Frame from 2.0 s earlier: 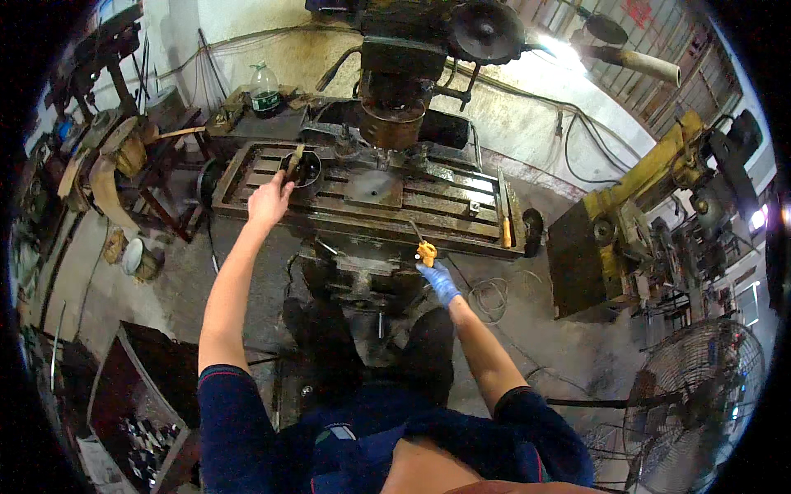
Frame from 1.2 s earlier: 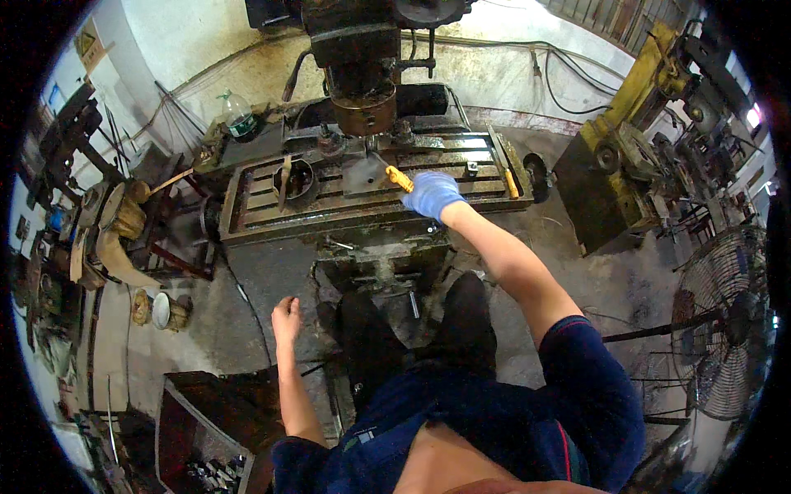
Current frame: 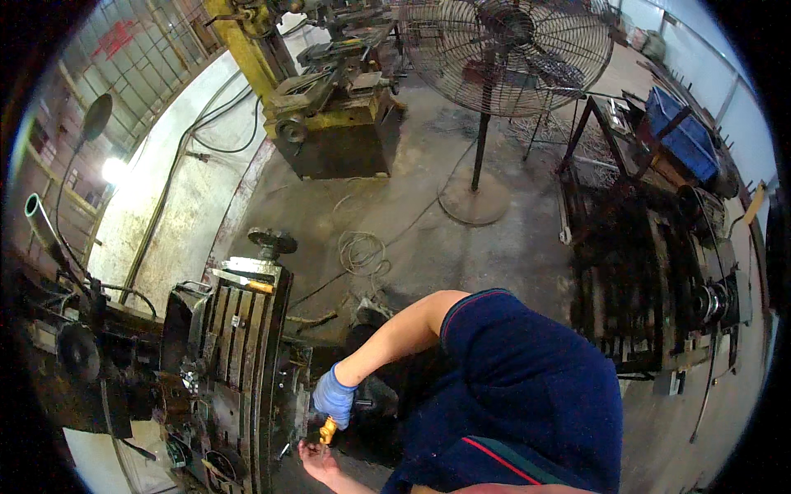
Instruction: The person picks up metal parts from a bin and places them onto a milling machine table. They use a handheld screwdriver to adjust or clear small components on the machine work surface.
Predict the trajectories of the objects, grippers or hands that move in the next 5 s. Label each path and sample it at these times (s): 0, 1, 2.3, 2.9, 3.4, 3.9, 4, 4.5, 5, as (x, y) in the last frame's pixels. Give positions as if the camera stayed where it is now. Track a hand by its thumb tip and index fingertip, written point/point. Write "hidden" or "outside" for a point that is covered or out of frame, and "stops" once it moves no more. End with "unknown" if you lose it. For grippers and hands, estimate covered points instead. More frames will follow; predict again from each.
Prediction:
yellow air blow gun with metal nozzle: (328, 431) (323, 439) (252, 382) (281, 370) (280, 377) stops
small square metal part: hidden hidden hidden hidden outside outside outside hidden (247, 491)
left hand: (301, 448)/(298, 443) (299, 453)/(311, 453) outside outside outside outside outside unknown
right hand: (344, 427)/(339, 410) (339, 434)/(331, 418) (264, 389)/(263, 381) (298, 352)/(295, 345) (304, 374)/(303, 370) (313, 376)/(311, 372) (316, 377)/(314, 372) (321, 370)/(320, 365) (334, 357)/(331, 350)

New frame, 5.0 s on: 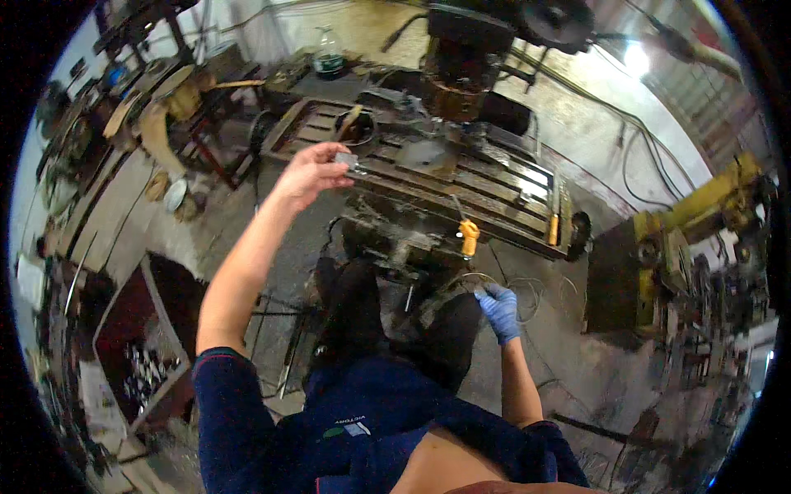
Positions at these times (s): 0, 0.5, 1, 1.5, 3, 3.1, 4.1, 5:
long machine feed lever with pipe handle: (698, 54) (698, 54) (698, 54) (698, 54) (639, 138) (644, 134) (631, 153) (629, 166)
small square metal part: (346, 162) (433, 151) (428, 145) (437, 142) (438, 139) (438, 140) hidden hidden
left hand: (343, 166)/(346, 153) (422, 157)/(433, 150) (424, 155)/(431, 142) (435, 147)/(436, 141) (439, 141)/(426, 138) (438, 141)/(426, 137) (373, 148)/(374, 137) (109, 334)/(106, 329)
right hand: (476, 293)/(480, 288) (494, 321)/(500, 314) (499, 324)/(502, 319) (507, 325)/(509, 326) (683, 196)/(665, 182) (690, 196)/(668, 182) (666, 208)/(652, 179) (639, 190)/(638, 192)

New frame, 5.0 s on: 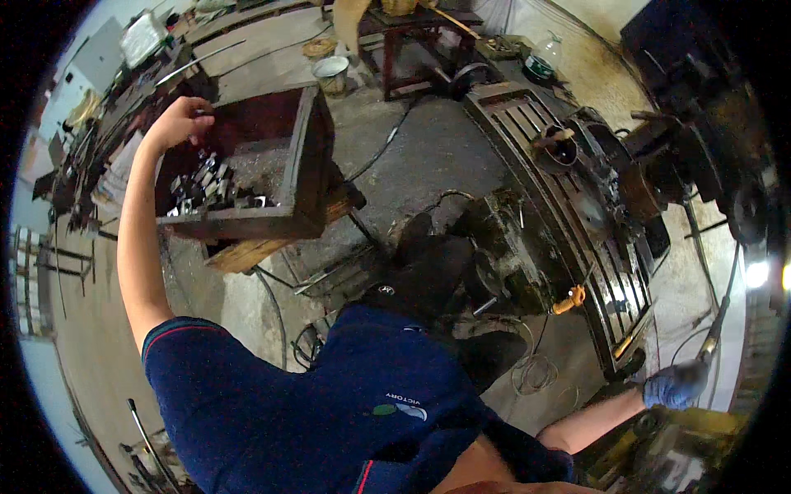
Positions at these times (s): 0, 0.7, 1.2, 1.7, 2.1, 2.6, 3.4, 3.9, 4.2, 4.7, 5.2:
yellow air blow gun with metal nozzle: (573, 298) (573, 298) (573, 298) (573, 298) (570, 295) (602, 257) (597, 305) (576, 298) stops
long machine feed lever with pipe handle: (712, 343) (729, 348) hidden hidden hidden hidden hidden hidden hidden hidden (748, 307)
small square metal part: hidden (188, 172) (215, 68) (574, 161) (504, 210) (488, 217) (566, 228) (591, 207) (606, 207) stops
left hand: (210, 121)/(211, 115) (182, 180)/(186, 169) (220, 80)/(222, 62) (582, 158)/(573, 154) (510, 205)/(506, 205) (490, 213)/(488, 211) (566, 224)/(565, 221) (587, 208)/(590, 204) (600, 211)/(603, 206) (603, 209)/(600, 194) (601, 208)/(599, 195)
right hand: (701, 366)/(700, 367) (724, 374)/(727, 370) unknown

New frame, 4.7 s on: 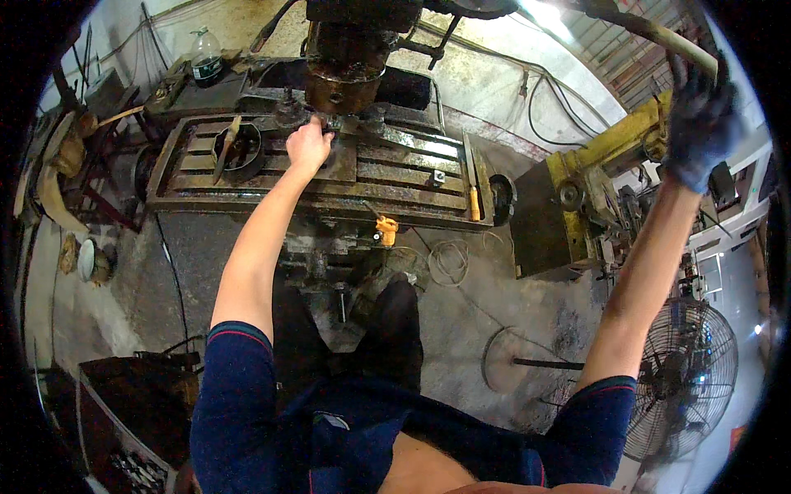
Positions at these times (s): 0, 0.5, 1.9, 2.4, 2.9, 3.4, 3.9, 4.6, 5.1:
wooden-handled oil brush: (227, 146) (227, 146) (230, 153) (229, 154) (200, 183) (286, 139) (306, 141) (246, 153) (228, 147)
long machine feed lever with pipe handle: (655, 33) (587, 100) (583, 113) (582, 110) (582, 109) (571, 110) (566, 116) (549, 123) (545, 124)
left hand: (330, 134)/(316, 127) (328, 136)/(315, 128) (219, 163)/(219, 157) (216, 167)/(217, 162) (179, 195)/(179, 192) (280, 139)/(282, 138) (299, 145)/(299, 142) (236, 160)/(239, 155) (221, 170)/(218, 157)
right hand: (721, 102)/(705, 61) (664, 173)/(638, 144) (635, 177)/(612, 156) (630, 179)/(609, 154) (633, 177)/(610, 150) (619, 176)/(601, 160) (622, 183)/(592, 170) (595, 192)/(566, 183) (586, 193)/(563, 184)

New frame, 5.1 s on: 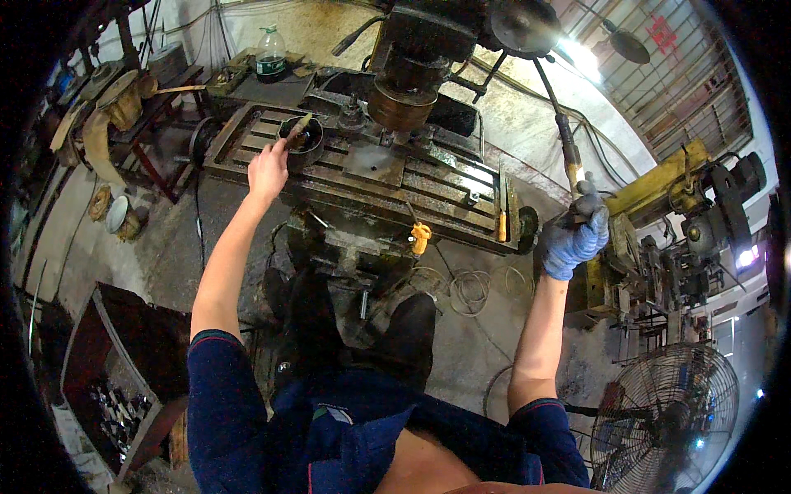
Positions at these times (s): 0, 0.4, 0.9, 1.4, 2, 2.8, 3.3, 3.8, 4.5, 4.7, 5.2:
yellow air blow gun with metal nozzle: (420, 235) (420, 235) (420, 235) (420, 235) (420, 235) (409, 230) (417, 221) (411, 174) (415, 259) (465, 227) (418, 238)
long machine feed lever with pipe handle: (570, 151) (575, 136) (622, 149) hidden hidden hidden (664, 80) stops
small square metal part: hidden hidden hidden hidden hidden (124, 157) (338, 234) (315, 262) (344, 217) (377, 164) (374, 148)
left hand: (284, 152)/(283, 140) (263, 132)/(253, 125) (53, 280)/(47, 266) (88, 388)/(81, 385) (86, 386)/(85, 385) (107, 154)/(117, 140) (336, 216)/(337, 215) (314, 248)/(317, 247) (344, 212)/(348, 204) (364, 172)/(377, 161) (370, 159)/(377, 149)
right hand: (600, 211)/(582, 204) (611, 198)/(596, 183) (634, 163)/(639, 168) unknown

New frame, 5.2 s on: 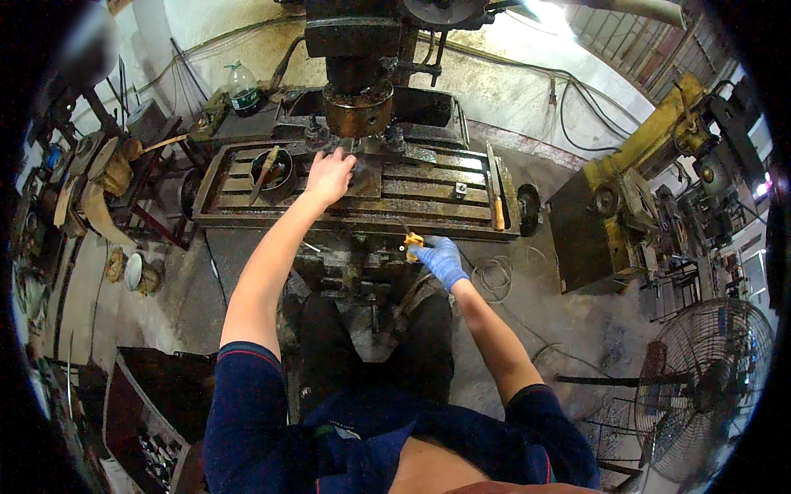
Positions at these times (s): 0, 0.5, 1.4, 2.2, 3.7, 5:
long machine feed lever with pipe handle: (630, 5) (630, 5) (570, 95) (572, 95) (560, 129) (569, 110)
small square metal part: (347, 163) (356, 150) (357, 151) (355, 149) hidden hidden
left hand: (346, 174)/(351, 163) (357, 156)/(353, 150) (357, 155)/(346, 155) (355, 155)/(344, 150) (104, 410)/(97, 401) (77, 413)/(75, 402)
right hand: (412, 251)/(417, 245) (485, 259)/(490, 254) (648, 156)/(618, 141) (638, 141)/(613, 128) (577, 152)/(573, 151) (615, 162)/(599, 141)

